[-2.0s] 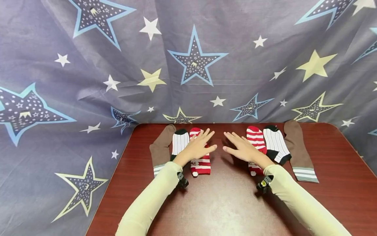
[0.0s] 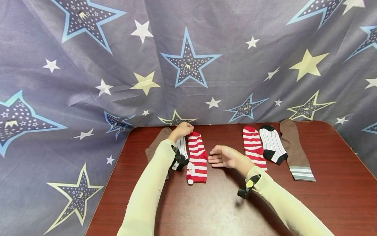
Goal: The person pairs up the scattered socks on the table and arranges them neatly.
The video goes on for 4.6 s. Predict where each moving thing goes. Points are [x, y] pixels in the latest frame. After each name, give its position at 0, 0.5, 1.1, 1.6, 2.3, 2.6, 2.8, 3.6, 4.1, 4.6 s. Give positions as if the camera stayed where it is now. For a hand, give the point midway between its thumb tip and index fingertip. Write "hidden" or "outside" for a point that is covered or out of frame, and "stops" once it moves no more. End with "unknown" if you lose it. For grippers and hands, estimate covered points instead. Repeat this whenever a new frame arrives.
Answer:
red and white striped Santa sock: [198, 156] [197, 158] [197, 157] [198, 157] [201, 155] [203, 155] [205, 156] [212, 153] [216, 148] [219, 144]
right hand: [206, 152] [205, 152] [204, 153] [200, 154] [200, 156] [202, 157] [204, 160] [216, 156] [226, 150] [230, 142]

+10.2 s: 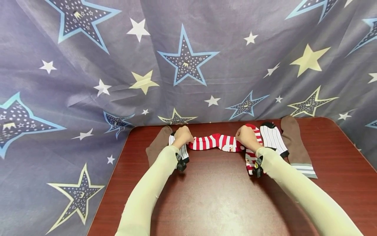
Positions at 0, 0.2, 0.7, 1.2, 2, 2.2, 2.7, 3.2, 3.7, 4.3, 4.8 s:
left hand: [187, 141] [188, 140] [204, 131] [232, 137] [239, 151] [239, 151] [240, 152] [243, 152] [242, 151] [242, 146] [240, 143]
right hand: [232, 138] [232, 137] [238, 129] [251, 128] [257, 138] [258, 139] [257, 140] [256, 141] stops

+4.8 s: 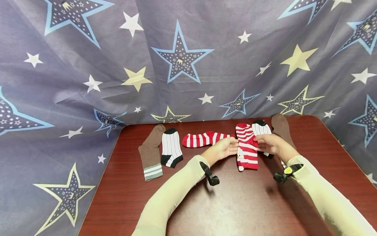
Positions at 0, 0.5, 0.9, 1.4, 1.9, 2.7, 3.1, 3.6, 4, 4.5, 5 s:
red and white striped Santa sock: [247, 146] [247, 146] [244, 146] [241, 143] [237, 143] [237, 140] [236, 139] [232, 138] [228, 138] [224, 137] [219, 132]
left hand: [233, 141] [234, 140] [235, 138] [234, 134] [234, 133] [229, 129] [225, 127] [220, 126] [216, 125] [210, 125] [203, 126]
right hand: [247, 139] [246, 139] [243, 138] [239, 138] [234, 141] [234, 141] [231, 141] [231, 138] [228, 146] [230, 145] [232, 137]

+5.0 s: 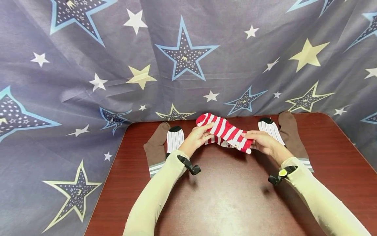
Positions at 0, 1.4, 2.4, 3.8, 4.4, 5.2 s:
red and white striped Santa sock: [224, 130] [224, 126] [223, 127] [217, 130] [216, 132] [216, 135]
left hand: [208, 124] [197, 119] [194, 119] [187, 124] [186, 128] [187, 131]
right hand: [238, 136] [240, 124] [239, 123] [232, 127] [231, 129] [230, 133]

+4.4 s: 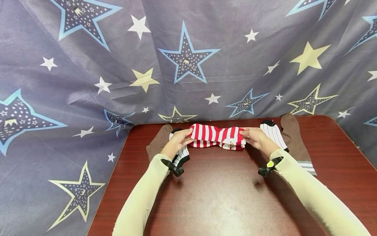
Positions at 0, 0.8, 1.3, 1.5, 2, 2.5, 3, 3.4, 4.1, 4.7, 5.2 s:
left hand: [188, 130] [189, 133] [190, 136] [192, 135] [193, 134] [192, 136] stops

